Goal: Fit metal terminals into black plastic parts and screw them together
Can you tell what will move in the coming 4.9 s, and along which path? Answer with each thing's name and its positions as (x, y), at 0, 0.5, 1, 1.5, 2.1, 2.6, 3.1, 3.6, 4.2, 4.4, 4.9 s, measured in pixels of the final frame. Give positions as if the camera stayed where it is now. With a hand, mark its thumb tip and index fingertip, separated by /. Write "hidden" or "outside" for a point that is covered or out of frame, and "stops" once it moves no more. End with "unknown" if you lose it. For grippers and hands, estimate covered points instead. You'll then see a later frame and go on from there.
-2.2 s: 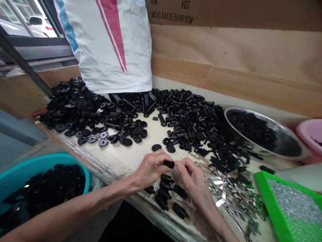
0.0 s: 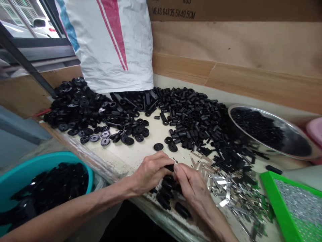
black plastic cylinder: (170, 167) (157, 164) (153, 173) (152, 176) stops
black plastic cylinder: hidden hidden hidden hidden (169, 134) (172, 144) (178, 150) (176, 152) stops
left hand: (170, 168)/(177, 165) (158, 169)/(162, 165) (154, 176)/(157, 175) (179, 146)/(180, 144) (174, 136)/(176, 133) (176, 146)/(178, 142) (181, 153)/(184, 152) (179, 157)/(183, 155) stops
right hand: (176, 165)/(178, 181) (189, 159)/(182, 173) (193, 158)/(190, 167) (222, 150)/(219, 153) (194, 146)/(196, 149) (196, 141)/(197, 145) (187, 153)/(180, 148) (183, 154)/(183, 159) (182, 153)/(183, 159) (182, 153)/(183, 160) (185, 149)/(182, 156)

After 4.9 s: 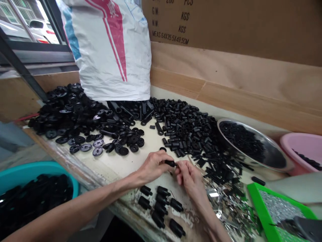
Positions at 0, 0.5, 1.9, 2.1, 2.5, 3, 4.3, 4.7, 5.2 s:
black plastic cylinder: (170, 163) (170, 162) (170, 167) (162, 164) (148, 178) (147, 185) stops
black plastic cylinder: hidden hidden hidden hidden hidden (169, 160) (183, 159) (177, 162) (172, 165)
small black threaded insert: hidden hidden hidden hidden hidden hidden (192, 158) (182, 161) hidden
left hand: (172, 168)/(177, 166) (172, 167)/(177, 163) (171, 169)/(177, 168) (163, 170)/(168, 166) (151, 182)/(155, 182) (168, 161)/(169, 164) (182, 162)/(185, 158) (177, 167)/(183, 162) (173, 169)/(178, 166)
right hand: (180, 161)/(176, 169) (179, 166)/(175, 166) (178, 168)/(177, 178) (181, 166)/(175, 168) (184, 163)/(180, 167) (199, 159)/(195, 157) (197, 159)/(195, 154) (185, 165)/(180, 162) (180, 168)/(179, 172)

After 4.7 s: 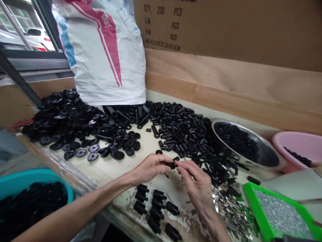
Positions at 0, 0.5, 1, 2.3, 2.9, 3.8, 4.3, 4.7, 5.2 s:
black plastic cylinder: (171, 165) (167, 167) (166, 169) (147, 177) (146, 182) stops
black plastic cylinder: hidden hidden hidden hidden hidden (161, 156) (165, 161) (169, 162) (170, 169)
small black threaded insert: hidden hidden hidden hidden hidden hidden (199, 162) (181, 164) (176, 169)
left hand: (171, 170)/(177, 164) (168, 171)/(173, 168) (167, 171)/(172, 171) (148, 182)/(152, 180) (171, 158)/(172, 158) (165, 153)/(166, 151) (167, 161)/(168, 156) (170, 160)/(171, 160) (175, 173)/(178, 173)
right hand: (179, 167)/(175, 164) (175, 171)/(174, 175) (173, 171)/(173, 176) (180, 164)/(178, 168) (208, 160)/(205, 161) (199, 165)/(198, 162) (201, 165)/(201, 161) (181, 163)/(180, 157) (179, 169)/(173, 166)

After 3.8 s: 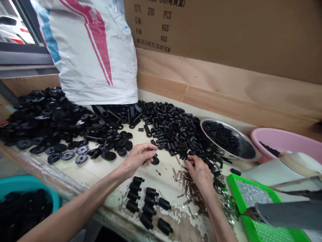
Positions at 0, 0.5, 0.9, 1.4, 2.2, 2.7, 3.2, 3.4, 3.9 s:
black plastic cylinder: (153, 154) (157, 159) (161, 160) (162, 166) (161, 167) (162, 167) (147, 166) (141, 169) (140, 172)
small black threaded insert: hidden (189, 158) (172, 160) (167, 166) hidden hidden hidden hidden hidden
left hand: (157, 151)/(158, 149) (158, 159)/(160, 154) (161, 158)/(163, 157) (166, 170)/(169, 169) (160, 167)/(166, 168) (158, 168)/(164, 170) (148, 170)/(152, 166) (142, 173)/(146, 170) (150, 156)/(152, 159)
right hand: (189, 161)/(188, 159) (191, 161)/(191, 157) (172, 160)/(171, 154) (170, 165)/(165, 164) (167, 167)/(167, 173) (165, 166)/(166, 175) (175, 160)/(171, 164) (174, 161)/(171, 162) (191, 155)/(188, 155)

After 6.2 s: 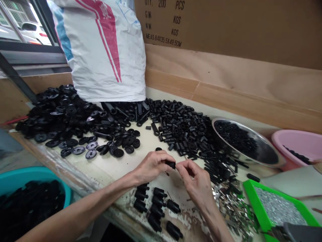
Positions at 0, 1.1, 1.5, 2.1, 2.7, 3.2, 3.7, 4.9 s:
black plastic cylinder: (171, 164) (169, 164) (171, 162) (172, 166) (166, 178) (164, 185) stops
black plastic cylinder: hidden hidden hidden hidden hidden hidden (174, 141) (171, 162)
left hand: (171, 169)/(178, 165) (170, 167)/(176, 166) (171, 164)/(177, 162) (172, 168)/(178, 167) (167, 180)/(170, 178) (174, 163)/(171, 163) (174, 146)/(178, 142) (173, 167)/(178, 163)
right hand: (178, 163)/(178, 170) (176, 164)/(180, 175) (178, 162)/(181, 175) (182, 159)/(179, 172) (190, 160)/(187, 167) (210, 155)/(205, 160) (196, 161)/(191, 162) (179, 164)/(178, 170)

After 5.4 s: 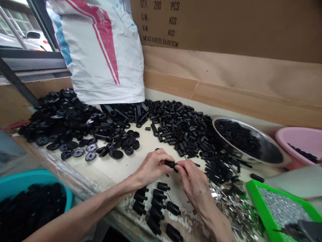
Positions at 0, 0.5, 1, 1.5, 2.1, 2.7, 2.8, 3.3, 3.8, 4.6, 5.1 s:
black plastic cylinder: (170, 164) (170, 166) (170, 164) (171, 166) (171, 166) (170, 166) (170, 166) (170, 166) (170, 166) (172, 168) (146, 176)
left hand: (172, 169)/(176, 163) (170, 168)/(178, 167) (171, 169)/(177, 166) (173, 171)/(177, 165) (169, 168)/(177, 165) (169, 170)/(176, 166) (171, 169)/(177, 166) (168, 169)/(176, 165) (169, 170)/(175, 166) (169, 170)/(179, 168) (138, 191)/(142, 183)
right hand: (179, 166)/(175, 167) (178, 165)/(178, 174) (177, 165)/(177, 174) (178, 165)/(178, 175) (178, 164)/(178, 174) (177, 165)/(177, 176) (178, 164)/(177, 176) (177, 165)/(176, 177) (177, 165)/(177, 176) (177, 163)/(176, 177) (186, 161)/(180, 173)

